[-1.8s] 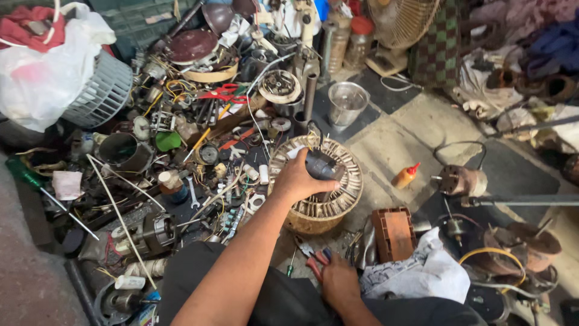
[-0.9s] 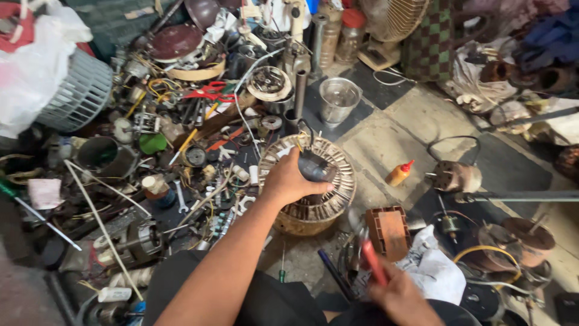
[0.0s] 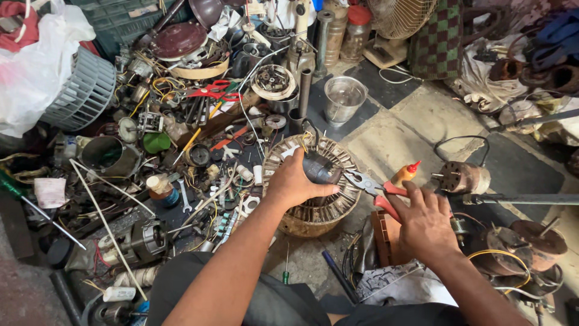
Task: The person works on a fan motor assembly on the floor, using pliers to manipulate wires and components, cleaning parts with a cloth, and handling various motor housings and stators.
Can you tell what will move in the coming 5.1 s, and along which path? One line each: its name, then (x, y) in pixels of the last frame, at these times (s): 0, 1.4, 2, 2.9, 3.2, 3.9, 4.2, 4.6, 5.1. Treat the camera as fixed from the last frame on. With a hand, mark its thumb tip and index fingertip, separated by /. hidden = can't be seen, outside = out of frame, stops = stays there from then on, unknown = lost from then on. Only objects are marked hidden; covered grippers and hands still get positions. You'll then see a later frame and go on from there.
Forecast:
red-handled pliers: (378, 191) (376, 198) (379, 191) (378, 194) (376, 198) (379, 197) (381, 204) (387, 225) (358, 223)
right hand: (403, 221)/(388, 193) (399, 226)/(380, 197) (403, 214)/(397, 191) (406, 224)/(397, 197) (403, 231)/(396, 201) (405, 228)/(399, 202) (404, 238)/(389, 207) (405, 258)/(396, 230) (376, 250)/(366, 222)

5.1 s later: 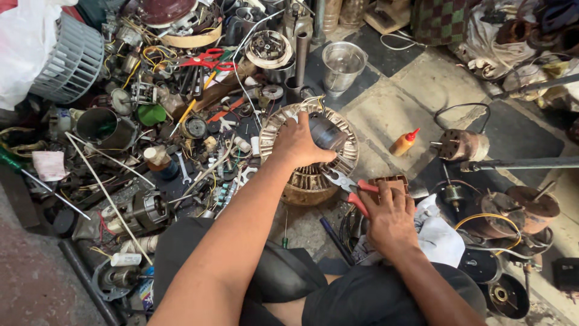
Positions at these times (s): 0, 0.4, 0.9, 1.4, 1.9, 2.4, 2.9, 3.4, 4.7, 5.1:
red-handled pliers: (354, 190) (349, 203) (347, 193) (349, 189) (350, 192) (351, 193) (357, 224) (376, 215) (383, 199) (356, 192)
left hand: (333, 159)/(302, 113) (332, 159)/(302, 115) (331, 160)/(303, 116) (331, 161)/(302, 115) (330, 160)/(301, 116) (331, 159)/(301, 115) (338, 157)/(328, 124) (353, 168)/(353, 165) (346, 133)/(344, 116) (316, 141)/(301, 127)
right hand: (371, 216)/(362, 189) (353, 237)/(338, 207) (362, 229)/(354, 193) (369, 224)/(363, 197) (367, 226)/(357, 202) (369, 225)/(362, 207) (354, 252)/(355, 223) (363, 238)/(360, 217) (367, 215)/(375, 207) (339, 193)/(347, 180)

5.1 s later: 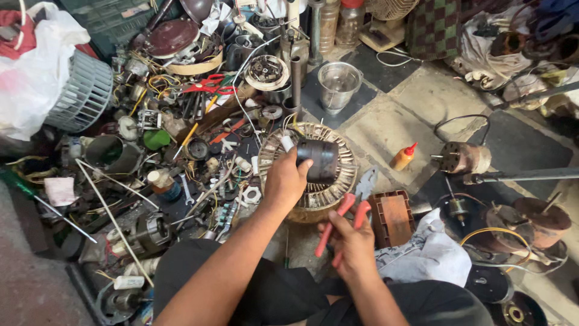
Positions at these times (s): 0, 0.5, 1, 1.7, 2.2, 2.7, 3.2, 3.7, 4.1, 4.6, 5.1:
black cylindrical fan motor: (317, 159) (313, 161) (316, 162) (316, 160) (310, 162) (312, 156) (303, 155) stops
red-handled pliers: (351, 212) (353, 189) (358, 208) (394, 208) (383, 211) (379, 179) (356, 179) (363, 199) (354, 199) (351, 200) (356, 199)
left hand: (309, 162)/(295, 149) (298, 167)/(293, 151) (294, 170)/(291, 151) (357, 163)/(356, 163) (351, 170)/(350, 169) (318, 139)/(322, 135) (305, 133)/(307, 124) (310, 136)/(311, 130) (317, 134)/(296, 129) (308, 133)/(300, 130) (309, 133)/(298, 129)
right hand: (333, 213)/(341, 200) (333, 191)/(344, 180) (344, 212)/(346, 197) (379, 207)/(385, 202) (367, 208)/(373, 207) (353, 184)/(364, 187) (343, 196)/(353, 188) (347, 206)/(355, 205) (340, 209)/(348, 205) (338, 210)/(348, 206) (341, 207)/(352, 202)

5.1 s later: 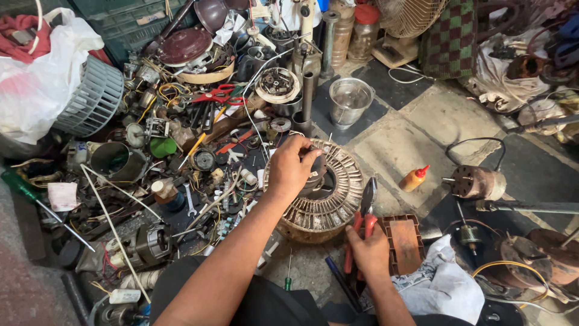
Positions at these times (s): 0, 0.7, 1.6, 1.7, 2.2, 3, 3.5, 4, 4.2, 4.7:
black cylindrical fan motor: (308, 171) (307, 174) (324, 174) (324, 175) (329, 177) (335, 190) (336, 190) (335, 190) (336, 191) (328, 185)
red-handled pliers: (365, 220) (310, 272) (313, 287) stops
left hand: (320, 152)/(309, 146) (321, 150)/(305, 148) (327, 200)/(315, 160) (329, 201)/(315, 162) (335, 203)/(320, 162) (336, 217)/(330, 167) (336, 221)/(333, 168) (335, 221)/(336, 168) (338, 224)/(335, 168) (330, 198)/(310, 162)
right hand: (349, 227)/(360, 222) (318, 277)/(321, 260) (331, 176)/(333, 165) (330, 170)/(335, 170) (333, 175)/(338, 180) (351, 193)/(360, 201) (362, 210)/(361, 200) (355, 208)/(367, 196) (355, 203)/(365, 205) (350, 203)/(355, 214)

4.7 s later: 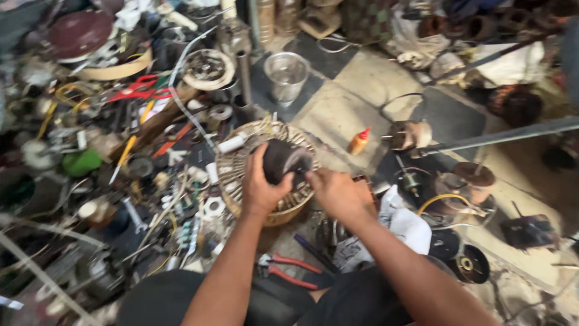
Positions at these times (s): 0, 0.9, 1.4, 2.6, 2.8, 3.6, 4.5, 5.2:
black cylindrical fan motor: (286, 163) (286, 158) (286, 160) (297, 150) (294, 150) (291, 153) stops
left hand: (291, 175)/(264, 143) (296, 171)/(269, 141) (299, 181)/(268, 137) (312, 162)/(280, 129) (310, 164)/(279, 128) (307, 171)/(273, 133) stops
right hand: (311, 176)/(316, 185) (313, 179)/(314, 171) (325, 181)/(327, 181) (319, 181)/(322, 178) (317, 172)/(316, 181) (320, 175)/(306, 188) (310, 169)/(303, 188) (308, 176)/(307, 184)

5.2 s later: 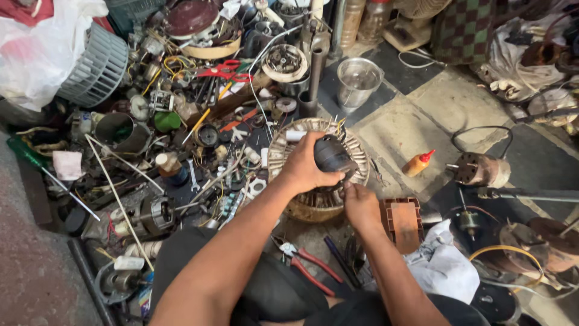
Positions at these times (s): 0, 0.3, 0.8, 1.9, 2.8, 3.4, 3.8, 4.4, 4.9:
red-handled pliers: (303, 262) (303, 262) (303, 262) (303, 250) (367, 241) (383, 191) (382, 191) (375, 197) (361, 214)
left hand: (341, 177)/(323, 134) (341, 177)/(322, 134) (341, 178)/(319, 134) (340, 173)/(320, 126) (343, 174)/(320, 128) (337, 178)/(314, 130) stops
right hand: (348, 184)/(347, 192) (345, 177)/(345, 181) (349, 180)/(350, 180) (312, 261)/(314, 253) (384, 275)/(372, 247) (387, 218)/(394, 196) (384, 213)/(394, 197) (388, 235)/(387, 199) (379, 249)/(371, 214)

